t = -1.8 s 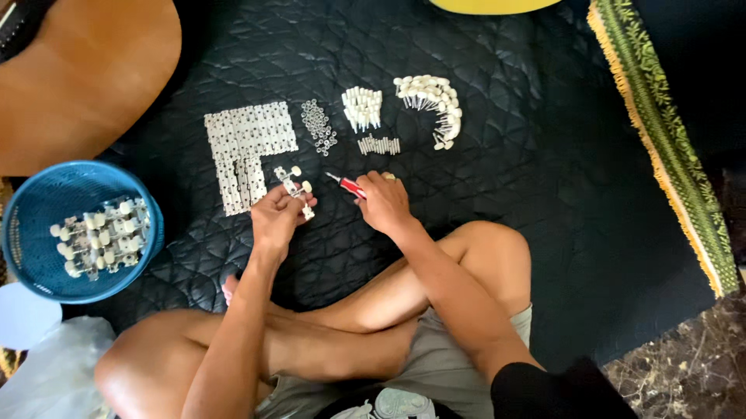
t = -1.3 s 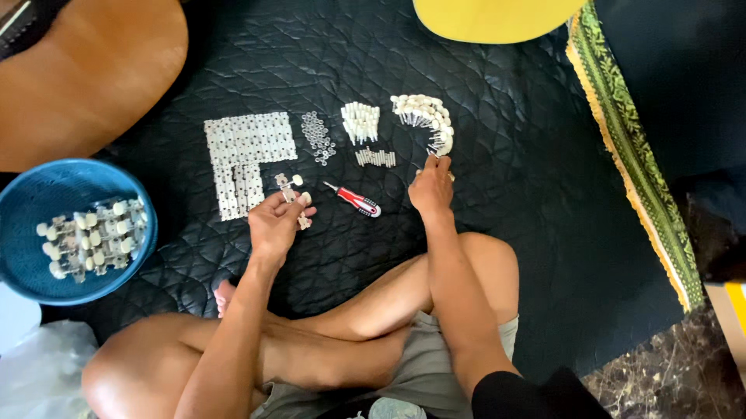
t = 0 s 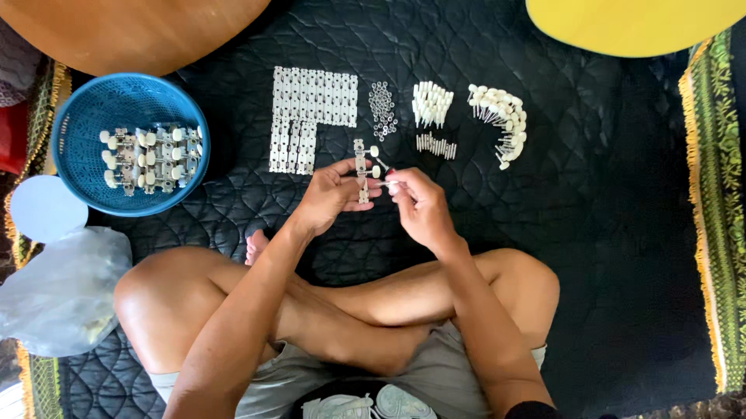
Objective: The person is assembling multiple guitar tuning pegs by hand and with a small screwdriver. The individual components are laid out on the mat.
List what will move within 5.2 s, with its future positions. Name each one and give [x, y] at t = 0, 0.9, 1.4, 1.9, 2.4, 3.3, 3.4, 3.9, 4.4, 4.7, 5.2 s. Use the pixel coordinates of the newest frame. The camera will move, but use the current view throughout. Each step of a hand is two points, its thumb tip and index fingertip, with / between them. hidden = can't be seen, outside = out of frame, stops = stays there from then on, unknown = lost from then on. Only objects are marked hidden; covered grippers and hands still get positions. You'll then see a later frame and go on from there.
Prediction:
tuning key with white knob: [392, 186] [375, 195] [373, 192] [371, 189] [373, 190] [370, 189] [368, 190] [369, 189] [364, 188] [380, 177] [379, 173]
small metal post: hidden hidden hidden hidden hidden hidden [457, 153] [455, 151] [420, 161] hidden hidden
left hand: [365, 179]/[372, 163] [365, 182]/[371, 166] [366, 182]/[367, 162] [363, 179]/[364, 162] [365, 180]/[365, 161] [361, 178]/[363, 161] [359, 179]/[362, 161] [358, 177]/[362, 163] [353, 178]/[355, 165] [366, 177]/[362, 164] [365, 176]/[362, 163]
right hand: [397, 183]/[389, 176] [374, 192]/[367, 192] [376, 189]/[368, 192] [371, 195]/[369, 179] [376, 185]/[373, 195] [407, 172]/[404, 167] [445, 157]/[446, 153] [453, 161]/[455, 148] [431, 162]/[432, 148] [381, 182]/[377, 176] [373, 184]/[374, 177]

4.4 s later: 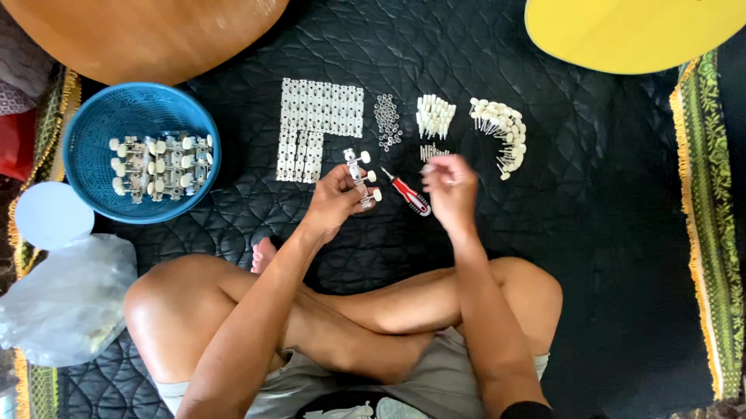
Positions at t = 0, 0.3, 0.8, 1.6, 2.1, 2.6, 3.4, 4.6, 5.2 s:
metal tuning peg plate with white knobs: [358, 178] [365, 177] [366, 177] [360, 172] [370, 195] [369, 207] [365, 205] [367, 189] [357, 181]
tuning key with white knob: [374, 196] [388, 185] [388, 182] [388, 175] [385, 181] [373, 189] [364, 188] [362, 173] [352, 164]
small metal gear ring: hidden hidden hidden hidden hidden hidden hidden [384, 150] [373, 164]
left hand: [363, 186]/[364, 174] [376, 186]/[371, 172] [375, 184]/[371, 172] [378, 180]/[371, 178] [380, 192]/[372, 177] [380, 207]/[377, 193] [379, 204]/[378, 198] [373, 190]/[376, 193] [361, 178]/[366, 180]
right hand: [437, 171]/[439, 157] [388, 191]/[385, 184] [381, 192]/[382, 185] [384, 186]/[374, 179] [396, 185]/[390, 195] [389, 185]/[380, 191] [380, 183]/[371, 191] [384, 159]/[385, 152] [376, 165]/[379, 158]

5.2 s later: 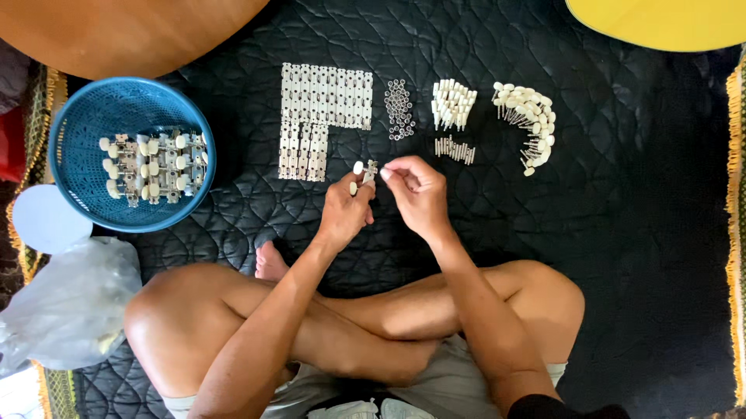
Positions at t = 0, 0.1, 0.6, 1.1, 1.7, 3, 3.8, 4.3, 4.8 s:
red and white screwdriver: hidden hidden [433, 202] hidden hidden [424, 174] [405, 193] [404, 194] [396, 197]
left hand: [370, 184]/[374, 184] [369, 185]/[374, 185] [368, 186]/[374, 185] [368, 187]/[368, 173] [375, 193]/[382, 198] [367, 192]/[372, 204] [368, 192]/[373, 205] [367, 191]/[372, 203] [358, 187]/[352, 177]
right hand: [386, 172]/[388, 164] [383, 175]/[383, 168] [374, 177]/[369, 177] [378, 181]/[381, 175] [377, 181]/[381, 178] [430, 190]/[433, 175] [417, 204]/[405, 189] [415, 202]/[403, 192] [401, 210]/[391, 201]

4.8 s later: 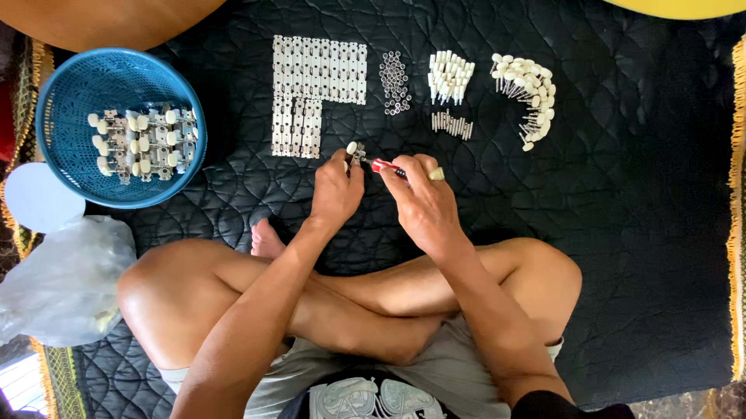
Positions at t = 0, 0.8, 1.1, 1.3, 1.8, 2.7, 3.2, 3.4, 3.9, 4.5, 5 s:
right hand: [393, 181]/[383, 172] [398, 177]/[400, 163] [402, 179]/[411, 160] [410, 166]/[410, 158] [403, 179]/[413, 155] [403, 170]/[409, 161] [409, 169]/[409, 159] [404, 171]/[411, 160] [413, 166]/[411, 167] [402, 172]/[411, 160] [405, 168]/[409, 166]

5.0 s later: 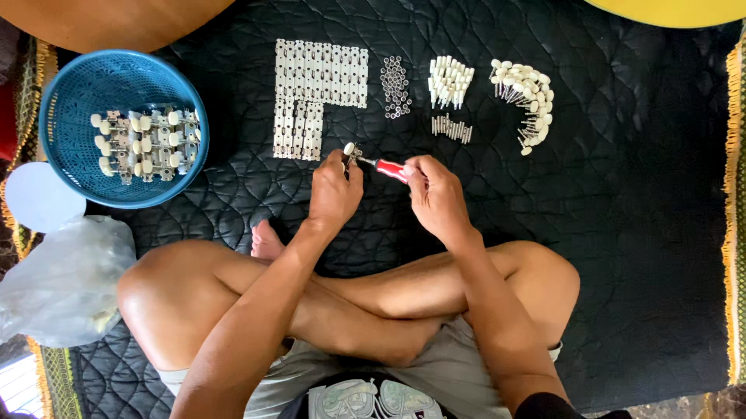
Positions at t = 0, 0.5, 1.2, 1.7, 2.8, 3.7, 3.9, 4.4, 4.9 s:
right hand: [405, 169]/[408, 167] [405, 169]/[406, 165] [403, 177]/[408, 160] [403, 172]/[411, 168] [399, 182]/[406, 163] [398, 180]/[405, 164] [399, 174]/[405, 166] [393, 182]/[398, 167] [395, 178]/[401, 177]

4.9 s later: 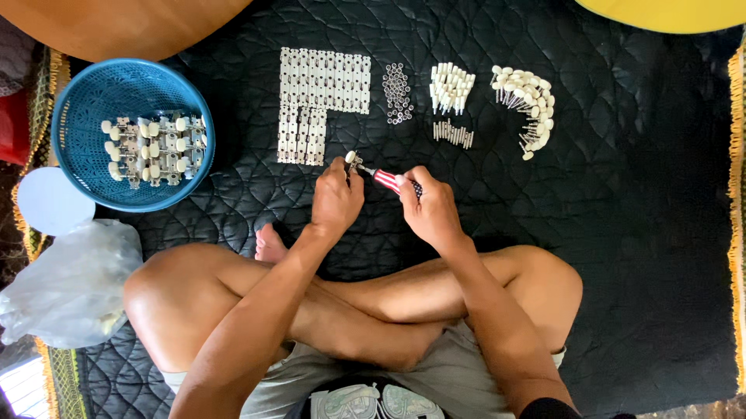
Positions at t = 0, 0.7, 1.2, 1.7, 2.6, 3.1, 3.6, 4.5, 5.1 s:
red and white screwdriver: [390, 180] [391, 182] [410, 173] [402, 207] stops
metal tuning peg plate with white knobs: [352, 169] [353, 168] [353, 159] [373, 206] [383, 193] [386, 173] [378, 183] [382, 174] [356, 132]
tuning key with white knob: [350, 157] [352, 157] [344, 138] [389, 183] [399, 183] [411, 172] [397, 185] [398, 195] hidden
left hand: [351, 170]/[341, 160] [351, 171]/[341, 158] [352, 161]/[359, 156] [372, 182]/[385, 185] [374, 168]/[384, 179] [346, 146]/[370, 155] [359, 153]/[371, 156] [376, 166]/[368, 133] [353, 144]/[357, 129]
right hand: [397, 182]/[402, 181] [400, 181]/[405, 181] [422, 183]/[423, 182] [406, 182]/[402, 166] [400, 184]/[396, 181] [413, 171]/[409, 166] [396, 184]/[393, 171] [391, 173]/[389, 172] [357, 142]/[373, 106]

